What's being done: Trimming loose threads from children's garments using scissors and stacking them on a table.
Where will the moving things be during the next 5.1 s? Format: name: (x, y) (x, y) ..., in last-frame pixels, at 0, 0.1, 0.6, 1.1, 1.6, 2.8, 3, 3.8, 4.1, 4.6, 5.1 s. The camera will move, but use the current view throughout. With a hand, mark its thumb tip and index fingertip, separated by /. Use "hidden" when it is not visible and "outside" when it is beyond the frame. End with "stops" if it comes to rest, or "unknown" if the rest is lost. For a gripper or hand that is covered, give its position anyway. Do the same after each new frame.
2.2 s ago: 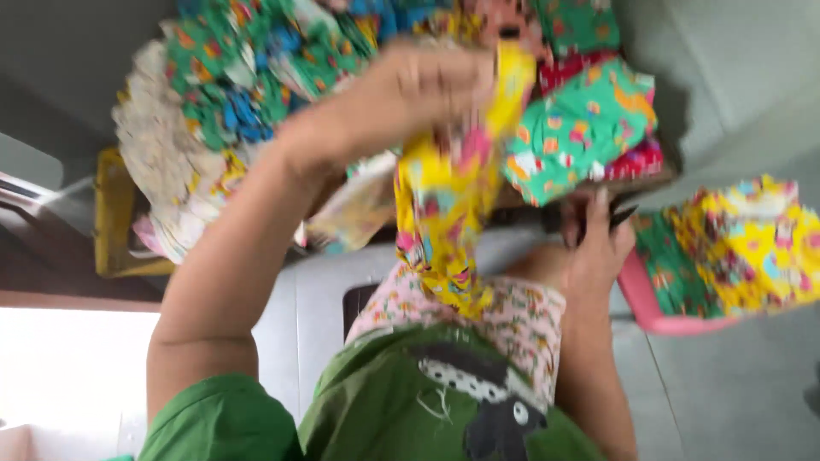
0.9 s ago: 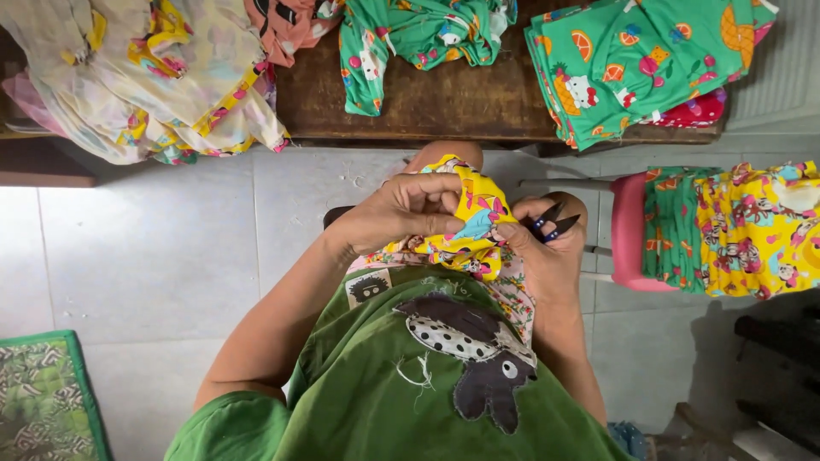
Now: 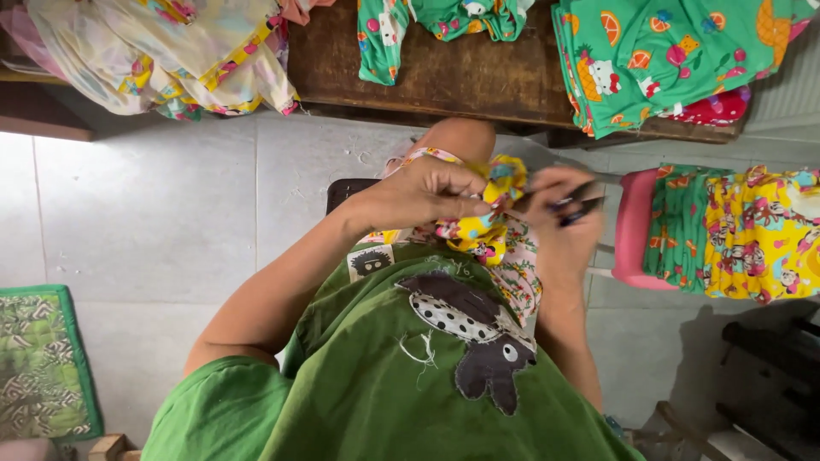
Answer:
yellow Minnie Mouse print garment: (484, 215) (479, 218) (519, 206) (501, 218) (517, 213) (491, 200) (494, 197) (505, 200) (503, 198) (507, 188) (497, 190)
black thread snips: (573, 205) (518, 220) (654, 190) (587, 215) (634, 198) (529, 228) (525, 211) (547, 210) (554, 213) (533, 225) (538, 211)
left hand: (483, 211)/(497, 205) (496, 204)/(510, 200) (464, 218)/(482, 214) (507, 167)/(517, 179) (482, 199)/(491, 208) (484, 182)/(492, 172) (490, 188)/(499, 175) (497, 202)/(509, 190) (506, 202)/(514, 185) (478, 216)/(512, 152) (477, 216)/(509, 160)
right hand: (512, 203)/(539, 176) (476, 219)/(500, 204) (607, 172)/(612, 179) (541, 206)/(546, 208) (607, 181)/(599, 193) (521, 213)/(504, 223) (508, 214)/(503, 225) (533, 202)/(518, 210) (513, 213)/(529, 184) (490, 210)/(524, 193) (511, 205)/(519, 197)

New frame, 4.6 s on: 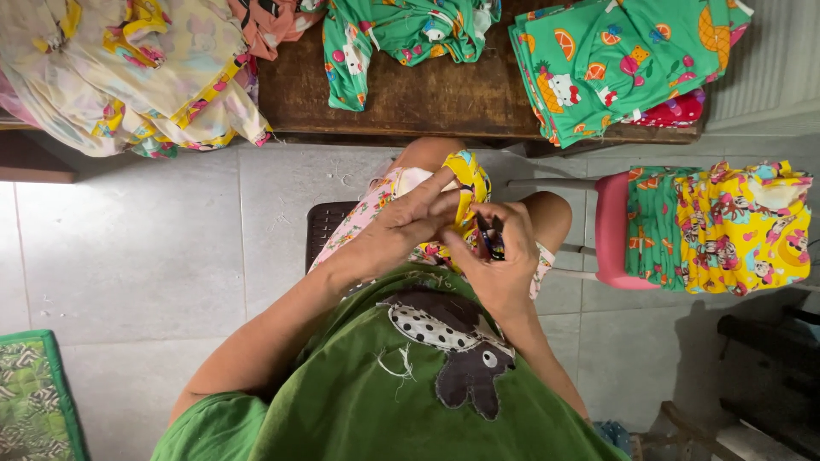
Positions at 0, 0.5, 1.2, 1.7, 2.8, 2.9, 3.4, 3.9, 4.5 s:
yellow Minnie Mouse print garment: (464, 205) (456, 207) (460, 229) (454, 227) (458, 221) (463, 221) (465, 224) (468, 221) (467, 214)
black thread snips: (491, 238) (497, 224) (520, 220) (527, 207) (495, 240) (494, 245) (517, 251) (499, 247) (493, 242)
left hand: (439, 233)/(465, 170) (439, 233)/(463, 178) (446, 203)/(452, 216) (452, 203)/(457, 214) (461, 202)/(472, 205) (463, 207)/(475, 207) (467, 217)/(481, 212) (469, 218)/(482, 212) (473, 222)/(486, 216)
right hand: (450, 227)/(479, 208) (472, 220)/(478, 212) (496, 237)/(495, 228) (495, 209)/(505, 195) (474, 245)/(473, 256) (468, 249)/(471, 258) (476, 229)/(491, 228) (476, 252)/(480, 262) (478, 248)/(483, 267)

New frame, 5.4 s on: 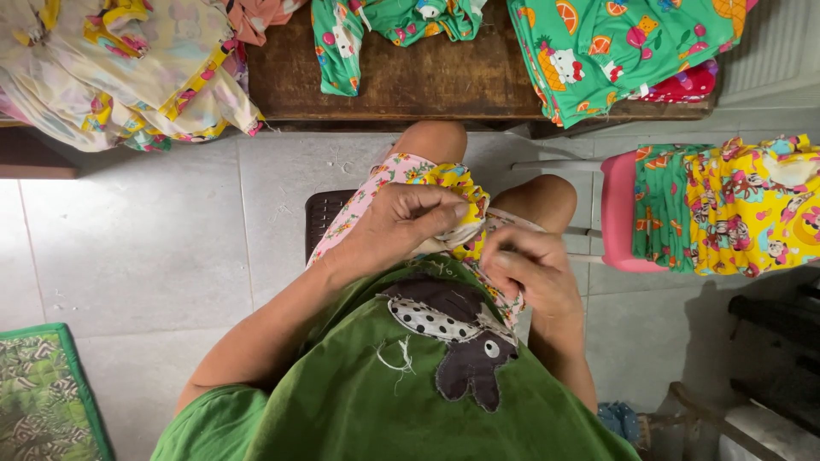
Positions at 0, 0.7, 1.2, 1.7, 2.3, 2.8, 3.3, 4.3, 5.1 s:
yellow Minnie Mouse print garment: (461, 211) (453, 213) (454, 227) (438, 196) (458, 206) (462, 200) (436, 198) (448, 191) (433, 188)
black thread snips: hidden (650, 249) (597, 236) (545, 221) (568, 180) (577, 174) (500, 203) (508, 206) (549, 189)
left hand: (460, 213)/(475, 213) (352, 145)/(367, 121) (408, 208)/(383, 196) (416, 206)/(453, 178) (432, 194)/(455, 181) (449, 238)/(460, 191) (432, 157)/(452, 169) (451, 209)/(466, 181) (418, 155)/(446, 162)
right hand: (492, 244)/(486, 252) (605, 227)/(618, 242) (557, 236)/(568, 228) (477, 243)/(495, 177) (527, 186)/(533, 190) (532, 169)/(541, 177) (470, 197)/(470, 196) (468, 211)/(477, 208) (511, 179)/(511, 181)

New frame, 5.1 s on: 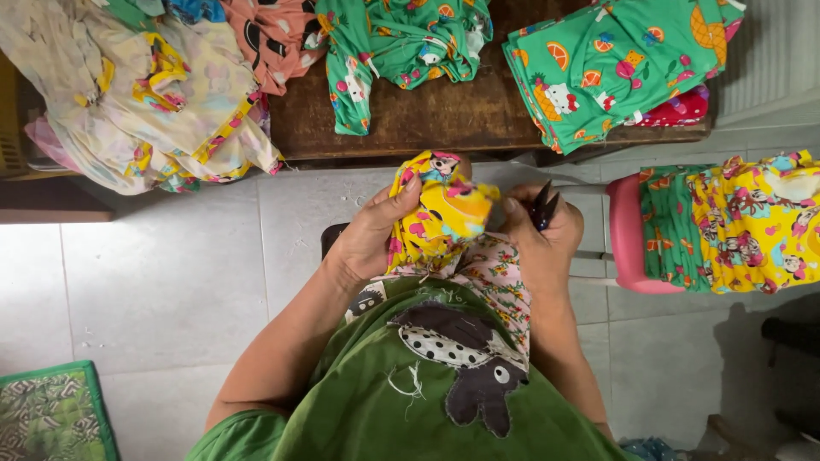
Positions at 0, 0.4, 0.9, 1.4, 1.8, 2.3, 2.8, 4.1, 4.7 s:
yellow Minnie Mouse print garment: (436, 211) (443, 219) (432, 256) (430, 246) (429, 243) stops
black thread snips: (543, 209) (522, 230) (479, 236) (512, 238) (515, 228) (494, 242) (491, 243) (461, 234) (464, 232)
left hand: (420, 182)/(446, 188) (426, 192)/(448, 193) (443, 238)/(465, 208) (432, 245)/(442, 241) (433, 235)/(443, 233) (444, 226)/(449, 225) (438, 217)/(440, 215) (432, 212)/(433, 205) (436, 216)/(437, 211)
right hand: (507, 200)/(508, 203) (482, 232)/(494, 224) (459, 242)/(459, 254) (455, 263)/(465, 233) (468, 225)/(474, 222) (453, 226)/(454, 225) (459, 235)/(462, 238) (446, 233)/(451, 235) (447, 231)/(454, 231)

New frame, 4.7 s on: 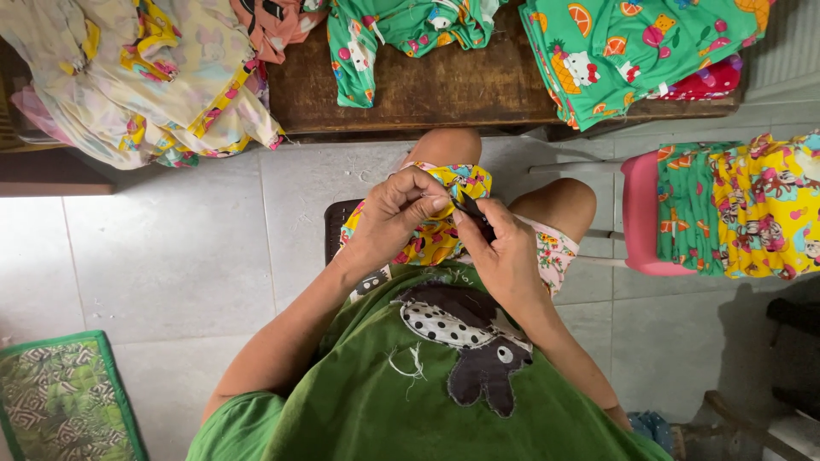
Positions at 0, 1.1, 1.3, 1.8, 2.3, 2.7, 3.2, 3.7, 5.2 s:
black thread snips: (475, 216) (478, 216) (494, 217) (502, 226) (499, 239) (494, 270) (480, 248) (459, 258) (479, 239)
left hand: (446, 199)/(447, 194) (454, 199)/(457, 196) (454, 204)/(456, 202) (405, 178)/(411, 179) (449, 230)/(455, 215) (444, 223)/(452, 225) (429, 216)/(434, 224) (433, 205)/(428, 203) (442, 210)/(433, 202)
right hand: (457, 215)/(464, 215) (464, 215)/(463, 222) (463, 215)/(473, 192) (465, 229)/(484, 229) (457, 242)/(467, 222) (489, 229)/(483, 248) (465, 217)/(466, 200) (465, 214)/(458, 221) (463, 226)/(468, 237)

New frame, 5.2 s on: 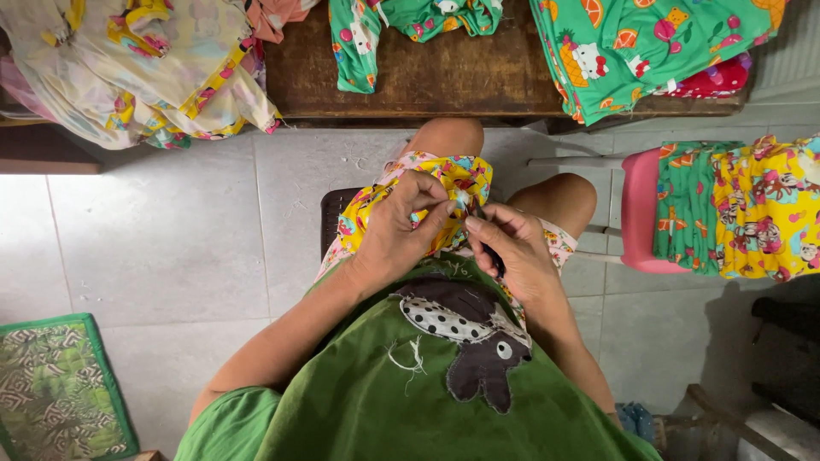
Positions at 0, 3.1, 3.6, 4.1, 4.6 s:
yellow Minnie Mouse print garment: (438, 205) (563, 231) (442, 256) (467, 206) (436, 192)
black thread snips: (484, 237) outside (511, 260) (534, 183) (499, 232)
left hand: (449, 206)/(439, 198) (368, 150)/(374, 143) (447, 225)/(477, 211) (441, 242)/(449, 189) (438, 181)/(445, 172)
right hand: (469, 223)/(473, 234) outside (468, 256)/(482, 256) (531, 183)/(519, 178) (444, 232)/(472, 199)

